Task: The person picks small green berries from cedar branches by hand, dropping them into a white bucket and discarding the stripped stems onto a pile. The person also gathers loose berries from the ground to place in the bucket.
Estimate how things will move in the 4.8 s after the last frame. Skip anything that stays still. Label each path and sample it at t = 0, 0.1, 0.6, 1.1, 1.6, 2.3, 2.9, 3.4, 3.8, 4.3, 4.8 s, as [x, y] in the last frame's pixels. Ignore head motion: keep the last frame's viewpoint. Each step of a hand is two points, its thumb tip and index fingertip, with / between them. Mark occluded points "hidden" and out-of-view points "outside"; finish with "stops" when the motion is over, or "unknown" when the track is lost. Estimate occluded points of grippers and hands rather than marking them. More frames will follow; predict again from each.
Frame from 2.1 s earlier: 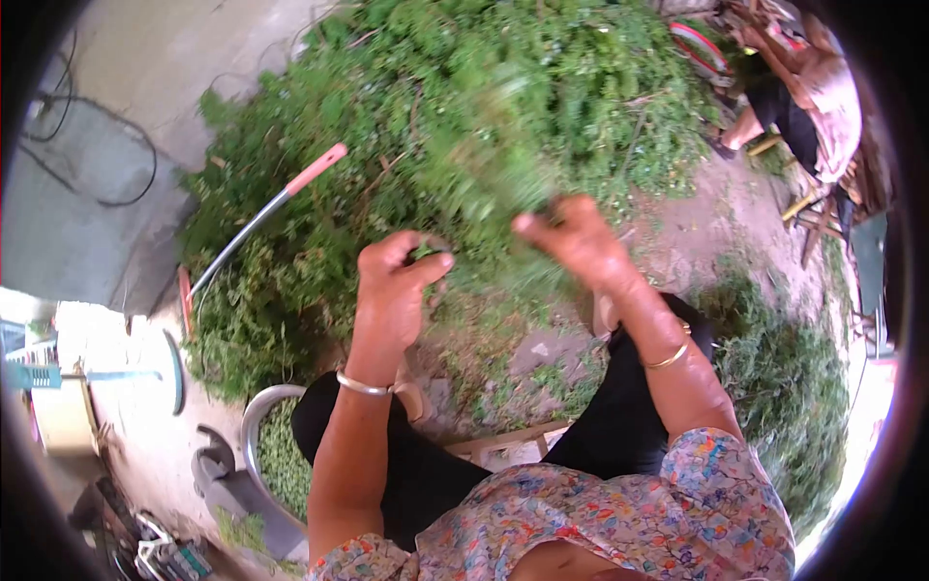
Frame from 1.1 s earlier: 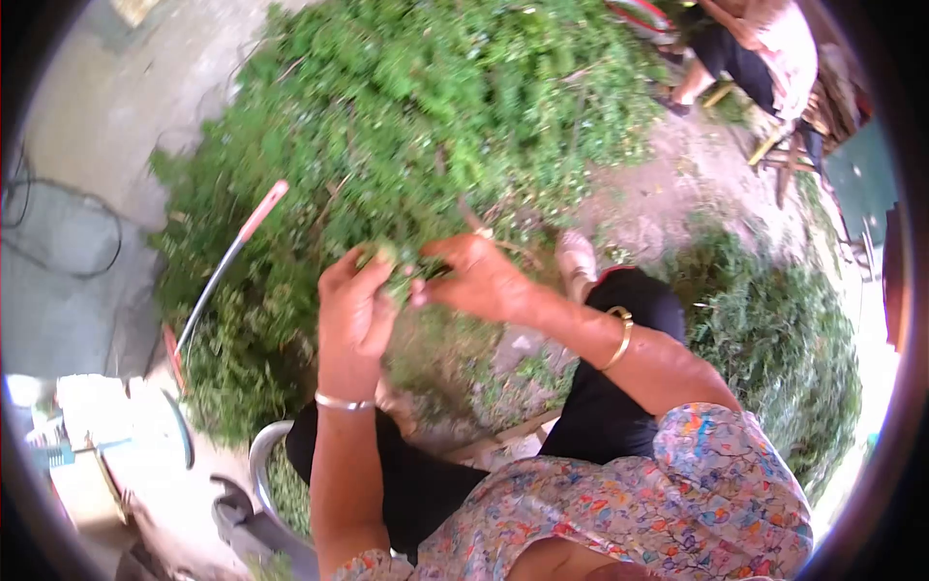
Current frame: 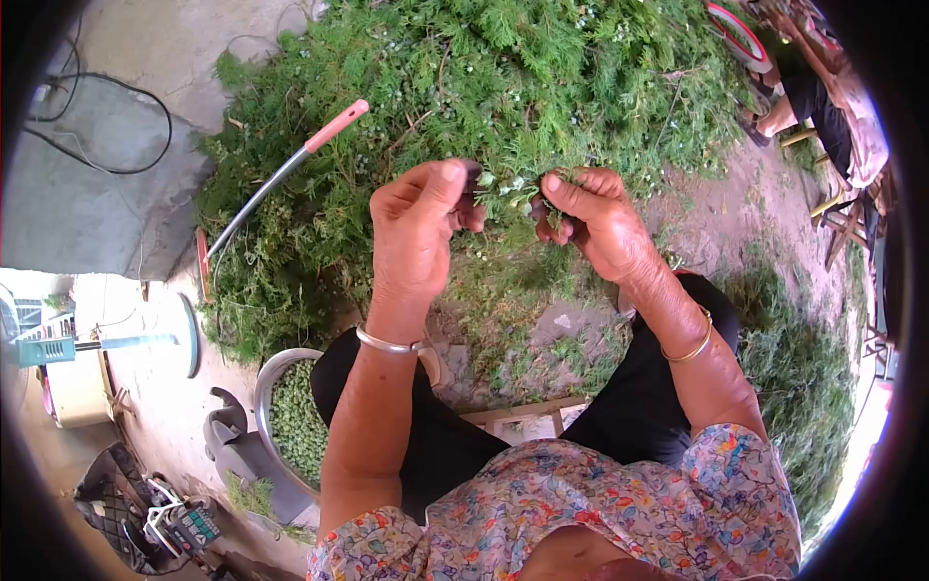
leafy cedar branch with berries: [530, 254] [530, 252] [533, 262] [556, 263] [552, 244] [584, 260] [584, 272] [571, 267] [554, 282] [565, 280] [556, 264]
handful of small green berries: hidden hidden hidden hidden hidden hidden hidden [479, 226] [494, 230] [510, 235] [511, 242]
left hand: [451, 168]/[471, 169] [481, 174]/[487, 182] [405, 156]/[417, 158] [513, 205]/[503, 183] [417, 179]/[430, 158] [283, 255]/[311, 205] [538, 212]/[529, 209] [466, 194]/[479, 207] [537, 222]/[532, 215] [503, 213]/[520, 221] [534, 210]/[539, 223]
right hand: [544, 177]/[540, 206] [541, 181]/[540, 211] [556, 188]/[557, 213] [543, 194]/[542, 217] [555, 189]/[555, 210] [554, 198]/[554, 213] [555, 189]/[553, 217] [597, 170]/[608, 203] [560, 193]/[567, 231] [565, 194]/[563, 227] [547, 198]/[549, 225]

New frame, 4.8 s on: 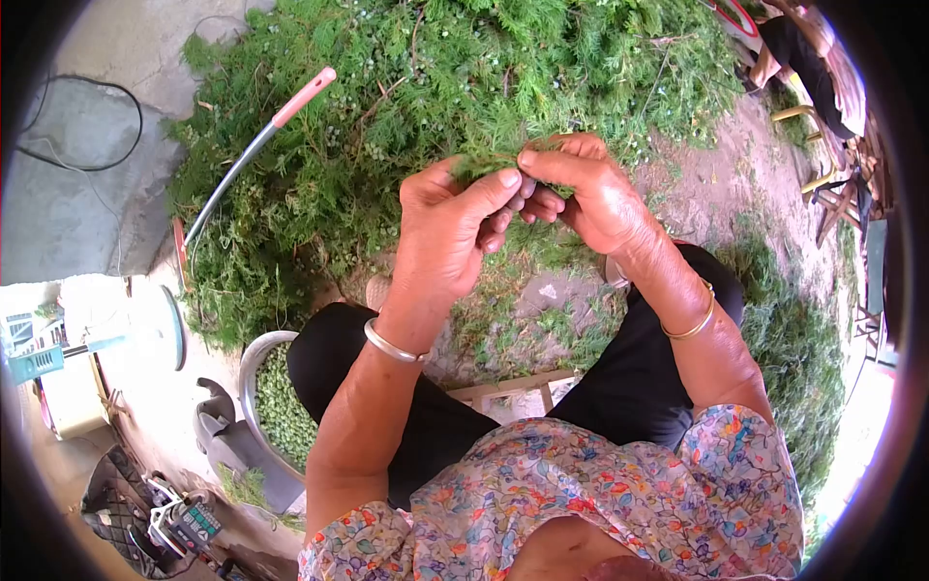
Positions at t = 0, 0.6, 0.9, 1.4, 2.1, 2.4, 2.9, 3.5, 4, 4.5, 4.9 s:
leafy cedar branch with berries: [537, 229] [560, 223] [559, 209] [546, 234] [516, 255] [545, 246] [604, 247] [580, 232] [499, 251] [498, 254] [531, 277]
handful of small green berries: [486, 206] [487, 215] [481, 212] [471, 207] [458, 200] [439, 208] [487, 268] hidden hidden hidden hidden
left hand: [510, 168]/[516, 183] [490, 176]/[497, 192] [534, 187]/[526, 180] [533, 193]/[528, 191] [468, 167]/[473, 153] [437, 160]/[445, 179] [495, 227]/[503, 248] [499, 212]/[491, 230] [471, 197]/[467, 209] [435, 161]/[454, 187] [430, 172]/[433, 161]
right hand: [526, 156]/[529, 185] [609, 97]/[595, 119] [578, 108]/[558, 116] [532, 136]/[519, 155] [515, 152]/[515, 174] [605, 81]/[603, 143] [701, 75]/[688, 122] [664, 64]/[643, 100] [501, 207]/[500, 201] [504, 196]/[528, 212] [501, 198]/[534, 207]

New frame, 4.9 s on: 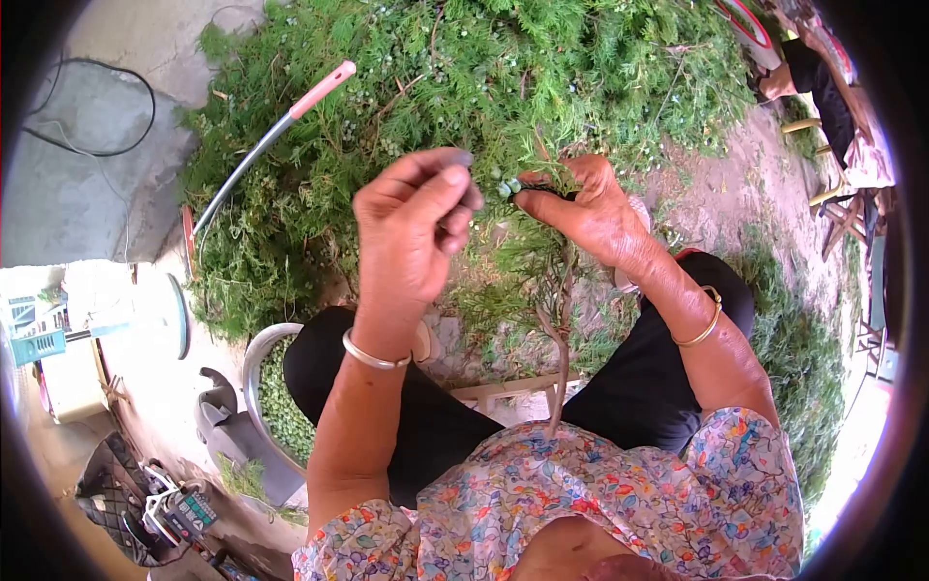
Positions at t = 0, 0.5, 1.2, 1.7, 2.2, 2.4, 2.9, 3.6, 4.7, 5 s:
leafy cedar branch with berries: [549, 276] [525, 273] [523, 268] [555, 249] [557, 278] [555, 279] [559, 254] [626, 230] [576, 217] [556, 253]
handful of small green berries: hidden hidden [486, 214] [477, 204] [450, 190] [440, 184] [418, 173] hidden hidden hidden
left hand: [457, 167]/[460, 157] [508, 211]/[497, 201] [497, 190]/[495, 181] [461, 165]/[478, 176] [501, 179]/[495, 181] [512, 189]/[509, 185] [414, 145]/[429, 155] [551, 240]/[555, 248] [518, 186]/[518, 192] [524, 184]/[524, 180]
right hand: [523, 196]/[554, 207] [522, 218]/[539, 219] [530, 205]/[535, 198] [560, 161]/[550, 144] [529, 203]/[539, 193] [525, 201]/[524, 185] [569, 132]/[557, 137] [692, 79]/[679, 99] [535, 191]/[549, 160] [523, 213]/[528, 194]

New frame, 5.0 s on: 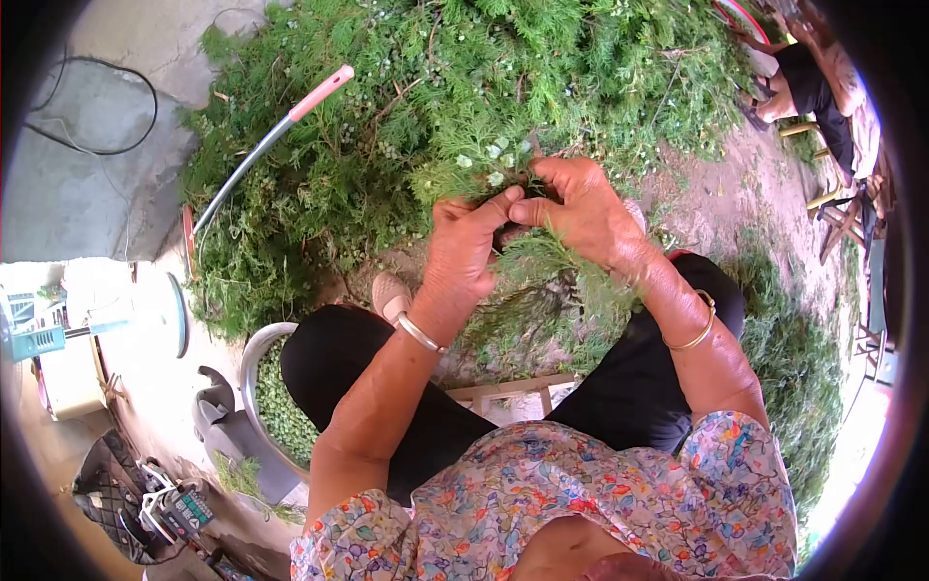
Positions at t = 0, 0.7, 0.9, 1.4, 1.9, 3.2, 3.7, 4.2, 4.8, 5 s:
leafy cedar branch with berries: [544, 254] [537, 243] [534, 243] [544, 231] [537, 227] [529, 244] [539, 250] [551, 231] [542, 227] [537, 230]
handful of small green berries: hidden hidden hidden [468, 207] hidden hidden hidden [429, 182] [447, 216] [465, 225]
left hand: [514, 186]/[514, 182] [504, 181]/[488, 168] [512, 183]/[492, 173] [477, 176]/[479, 183] [492, 174]/[473, 193] [500, 188]/[482, 168] [515, 196]/[500, 175] [415, 155]/[430, 149] [470, 173]/[464, 173] [483, 192]/[480, 176]
right hand: [512, 214]/[518, 197] [534, 173]/[547, 183] [527, 180]/[540, 188] [539, 159]/[532, 165] [525, 175]/[516, 168] [522, 185]/[540, 194] [530, 194]/[539, 199] [527, 174]/[540, 185] [547, 167]/[532, 156] [535, 170]/[521, 167]

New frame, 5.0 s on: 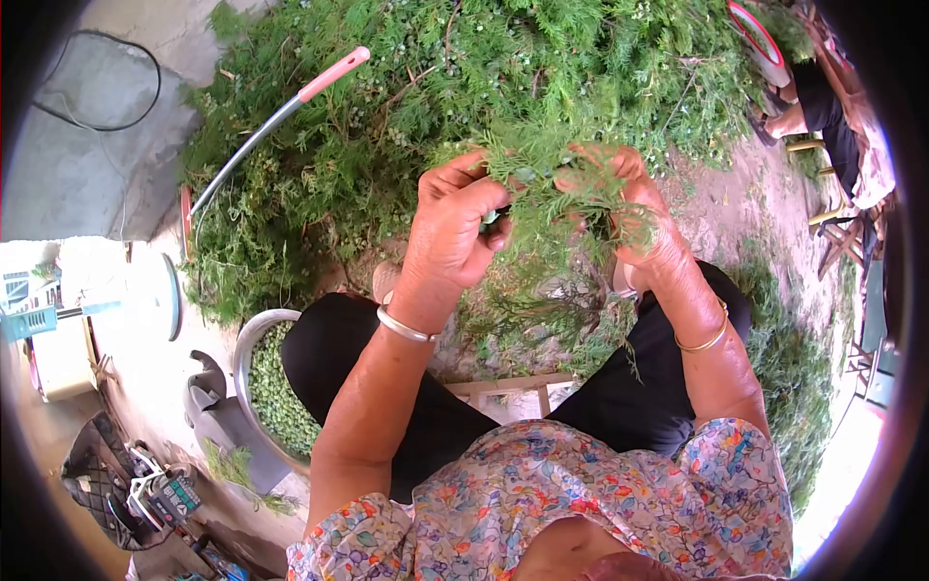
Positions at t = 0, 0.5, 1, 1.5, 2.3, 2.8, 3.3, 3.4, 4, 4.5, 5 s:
leafy cedar branch with berries: [566, 229] [570, 233] [565, 249] [555, 241] [555, 258] [579, 216] [559, 252] [540, 295] [487, 408] [481, 402] [504, 301]
handful of small green berries: [491, 219] [491, 231] [489, 235] hidden hidden [408, 183] [242, 426] [252, 432] hidden hidden hidden
left hand: [511, 186]/[509, 169] [519, 183]/[527, 165] [517, 195]/[531, 177] [497, 167]/[499, 156] [535, 183]/[532, 181] [387, 132]/[423, 138] [221, 399]/[229, 398] [234, 411]/[242, 409] [248, 445]/[238, 427] [486, 366]/[499, 354] [511, 288]/[506, 240]
right hand: [570, 168]/[555, 164] [561, 178]/[560, 196] [546, 209]/[579, 218] [548, 198]/[573, 213] [554, 201]/[558, 203] [631, 181]/[613, 160] [616, 201]/[594, 187] [591, 237]/[571, 237] [523, 416]/[518, 417] [513, 454]/[498, 441] [540, 309]/[557, 229]

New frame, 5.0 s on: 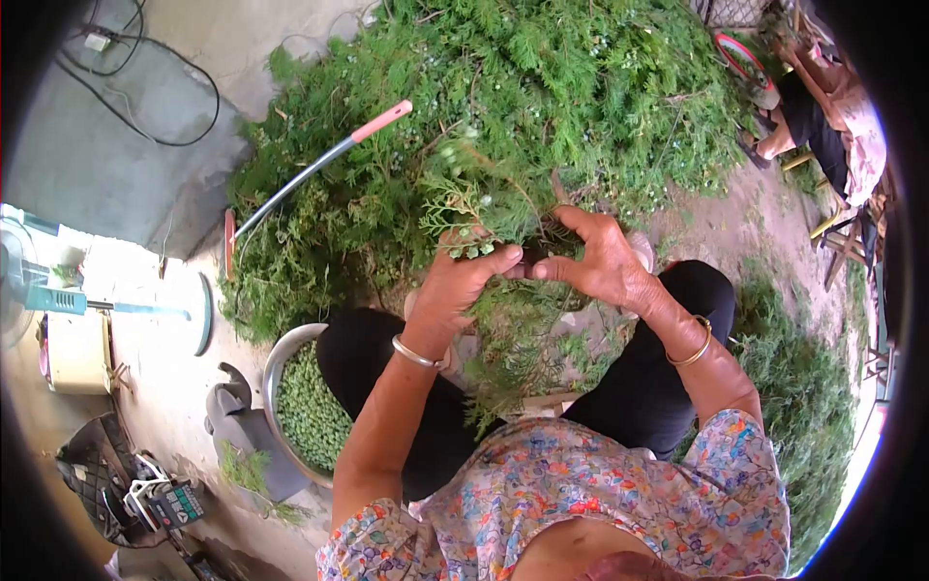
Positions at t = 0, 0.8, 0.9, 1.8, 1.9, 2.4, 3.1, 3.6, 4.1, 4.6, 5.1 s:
leafy cedar branch with berries: [515, 269] [539, 181] [544, 176] [566, 173] [559, 175] [551, 176] [574, 189] [550, 193] [563, 182] [554, 188] [546, 193]
handful of small green berries: hidden hidden hidden [453, 148] [467, 160] [494, 168] [470, 153] [468, 158] [466, 163] hidden hidden
left hand: [518, 252]/[515, 225] [526, 183]/[520, 158] [525, 185]/[519, 164] [447, 143]/[463, 138] [464, 145]/[476, 144] [522, 160]/[521, 177] [476, 144]/[484, 137] [515, 163]/[509, 158] [463, 143]/[469, 145] [517, 156]/[521, 141] [532, 174]/[529, 166]
right hand: [542, 275]/[551, 221] [536, 167]/[536, 165] [541, 168]/[542, 166] [568, 158]/[574, 164] [564, 165]/[567, 168] [562, 182]/[558, 177] [579, 154]/[582, 160] [546, 183]/[546, 184] [564, 170]/[565, 167] [561, 172]/[553, 175] [551, 178]/[545, 181]

